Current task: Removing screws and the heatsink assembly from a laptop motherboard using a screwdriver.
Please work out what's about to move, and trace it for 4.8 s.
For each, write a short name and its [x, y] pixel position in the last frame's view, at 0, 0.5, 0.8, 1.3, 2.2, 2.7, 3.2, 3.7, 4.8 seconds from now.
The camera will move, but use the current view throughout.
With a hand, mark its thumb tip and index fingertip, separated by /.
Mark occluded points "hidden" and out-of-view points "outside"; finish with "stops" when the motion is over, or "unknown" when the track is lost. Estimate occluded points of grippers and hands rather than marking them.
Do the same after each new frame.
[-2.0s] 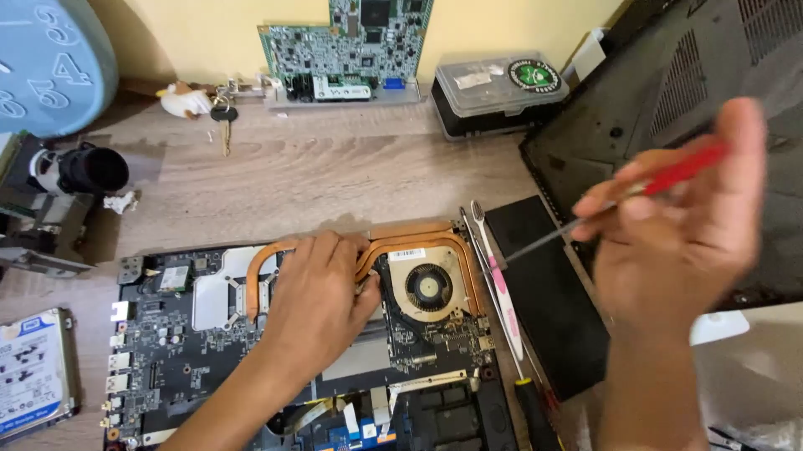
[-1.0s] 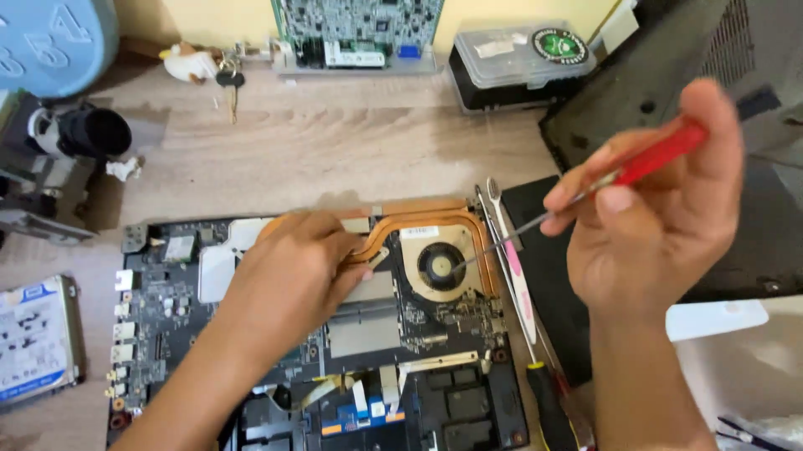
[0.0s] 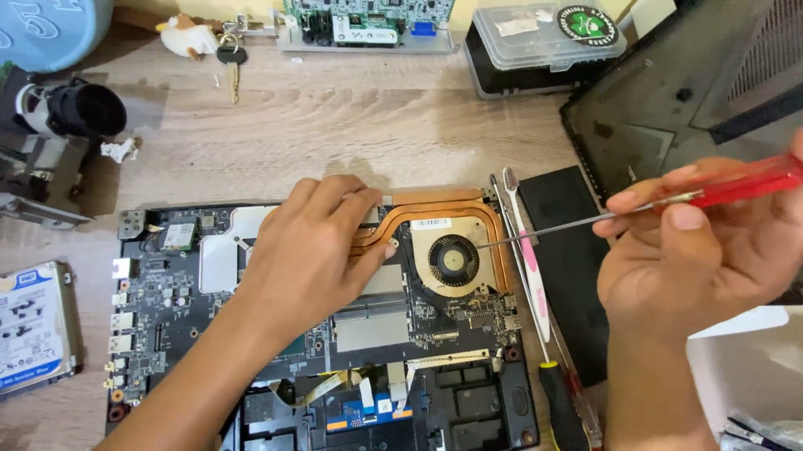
red-handled screwdriver: [655, 204] [669, 202] [674, 206] [704, 196] [658, 197] [553, 160] [340, 145] [296, 144] [270, 151]
copper heatsink assembly: [376, 231] [383, 223] [386, 221] [390, 216] [379, 228] stops
left hand: [389, 249]/[377, 197] [398, 228]/[394, 189] [397, 224]/[393, 190] [398, 222]/[392, 193] [305, 144]/[356, 145] [262, 197]/[289, 198] [236, 163]/[252, 222] [152, 233]/[210, 224] [182, 213]/[199, 236]
right hand: [689, 199]/[781, 137] [704, 199]/[727, 180] [717, 204]/[741, 188] [747, 195]/outside [730, 201]/[731, 174] [567, 158]/[676, 50] [361, 145]/[375, 29] [315, 143]/[319, 27] [286, 153]/[290, 31]

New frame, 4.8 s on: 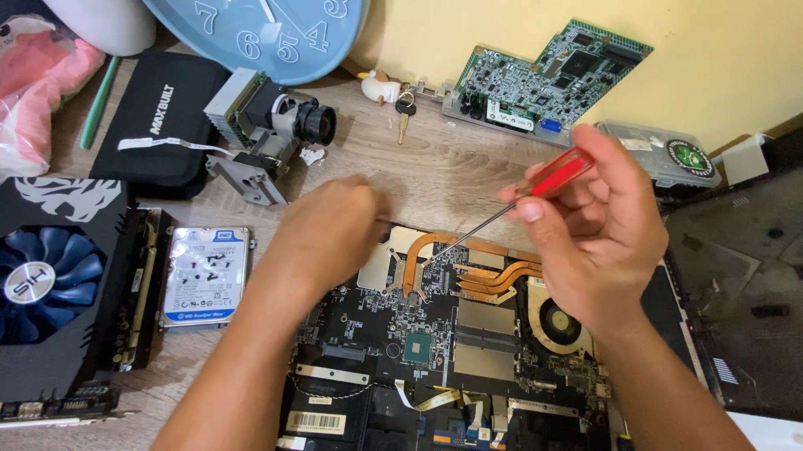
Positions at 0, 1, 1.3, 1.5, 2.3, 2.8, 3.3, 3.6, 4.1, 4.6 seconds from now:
red-handled screwdriver: [517, 202] [508, 180] [515, 182] [522, 178] [516, 188] [502, 198] [514, 217] [522, 202] [521, 202] [520, 213]
left hand: [368, 222]/[371, 243] [499, 220]/[479, 219] [486, 218]/[482, 222] [499, 225]/[498, 224] [483, 239]/[479, 248] [465, 256]/[439, 257] [421, 255]/[422, 271] stops
right hand: [527, 206]/[578, 135] [491, 184]/[534, 139] [492, 188]/[517, 126] [499, 190]/[544, 116] [497, 203]/[538, 112] [508, 206]/[527, 153] [496, 213]/[527, 189] [504, 207]/[519, 164] [504, 208]/[533, 173] [548, 206]/[548, 170]

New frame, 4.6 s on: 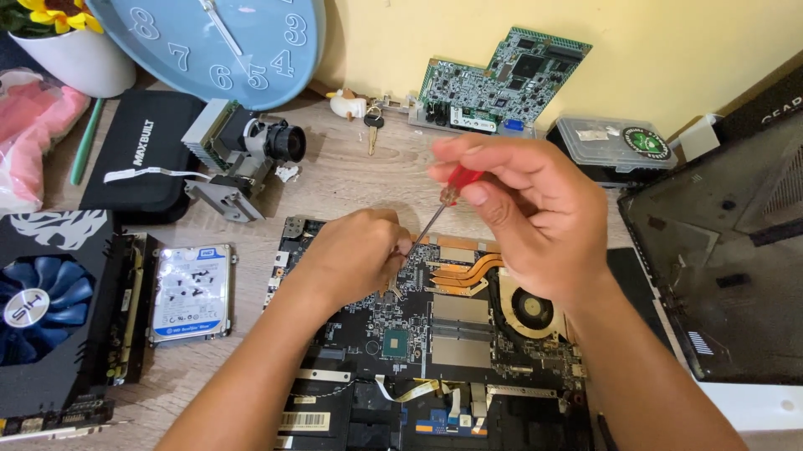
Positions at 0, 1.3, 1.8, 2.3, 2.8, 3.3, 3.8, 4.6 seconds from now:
red-handled screwdriver: [447, 200] [542, 219] [481, 209] [482, 209] [487, 207] [460, 191] [441, 184] [434, 184]
left hand: [392, 257]/[395, 265] [388, 240]/[389, 255] [393, 246]/[389, 254] [391, 245]/[391, 253] [391, 243]/[384, 256] [427, 227]/[457, 218] [443, 227]/[424, 238] [415, 233]/[403, 232]
right hand: [470, 191]/[466, 161] [578, 217]/[607, 187] [510, 207]/[530, 171] [518, 203]/[536, 169] [522, 202]/[541, 168] [462, 178]/[478, 157] [441, 162]/[446, 126] [433, 173]/[444, 116]

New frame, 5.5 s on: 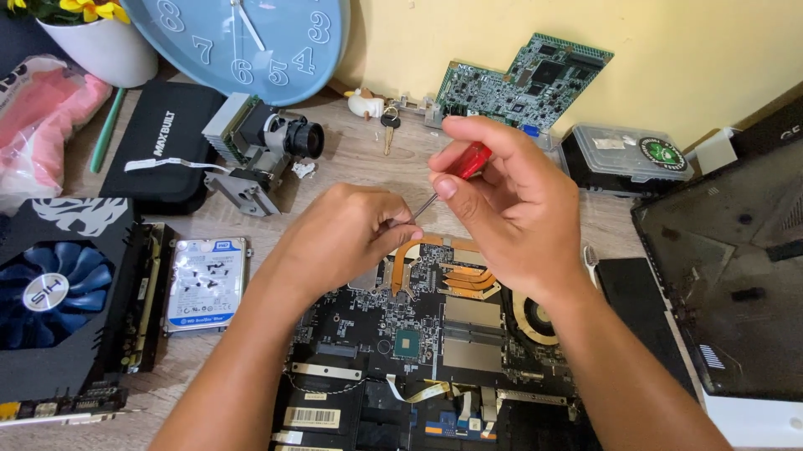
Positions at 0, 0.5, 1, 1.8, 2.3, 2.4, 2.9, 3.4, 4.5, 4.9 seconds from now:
red-handled screwdriver: [440, 190] [435, 193] [412, 179] [417, 181] [421, 177] [422, 175] [419, 178] [422, 185] [421, 228] [411, 230]
left hand: [420, 233]/[398, 238] [420, 236]/[386, 244] [411, 204]/[403, 222] [416, 207]/[421, 208] [429, 219]/[407, 220] [430, 223]/[392, 222] [419, 215]/[418, 217] [417, 221]/[415, 221] [375, 249]/[400, 244] [403, 263]/[430, 250]
right hand: [440, 183]/[450, 127] [435, 193]/[438, 129] [420, 156]/[433, 111] [423, 161]/[426, 124] [407, 168]/[409, 123] [412, 164]/[415, 113] [423, 163]/[425, 114] [420, 177]/[421, 131] [428, 227]/[419, 181] [399, 243]/[401, 190]

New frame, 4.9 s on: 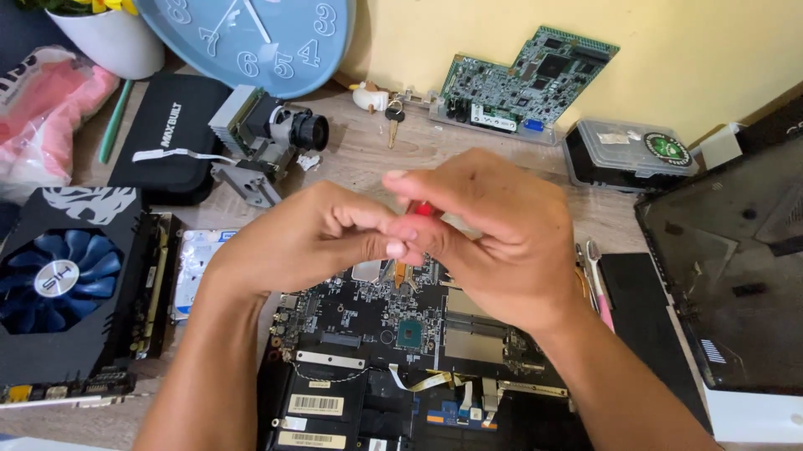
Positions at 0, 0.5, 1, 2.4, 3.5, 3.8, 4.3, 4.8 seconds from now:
red-handled screwdriver: [415, 222] [423, 214] [419, 211] [493, 221] [480, 221] [487, 220] [464, 222] [478, 224]
left hand: [406, 254]/[434, 242] [425, 263]/[426, 244] [426, 254]/[420, 242] [442, 266]/[458, 262] [464, 278]/[446, 262] [472, 278]/[455, 270] [461, 271]/[461, 274] [464, 278]/[449, 271]
right hand: [403, 233]/[406, 181] [403, 213]/[411, 159] [414, 216]/[420, 154] [486, 215]/[500, 162] [461, 223]/[474, 163] [462, 217]/[477, 166] [480, 213]/[475, 164] [457, 232]/[466, 170]

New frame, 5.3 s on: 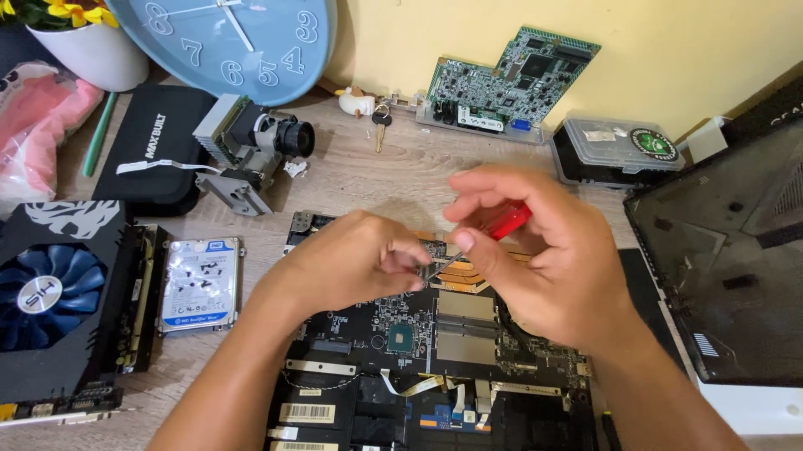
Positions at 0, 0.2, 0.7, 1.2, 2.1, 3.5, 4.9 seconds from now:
red-handled screwdriver: [477, 244] [483, 237] [618, 253] [648, 265] [632, 273] [611, 274] [693, 352]
left hand: [419, 290]/[427, 270] [399, 301]/[381, 304] [395, 286]/[394, 306] [409, 306]/[394, 292] [395, 281]/[392, 300] [407, 232]/[400, 241] [433, 244]/[431, 256]
right hand: [457, 240]/[457, 185] [468, 228]/[472, 175] [617, 242]/[649, 186] [690, 241]/[722, 211] [659, 250]/[684, 219] [637, 249]/[656, 221] [700, 237]/[696, 216]

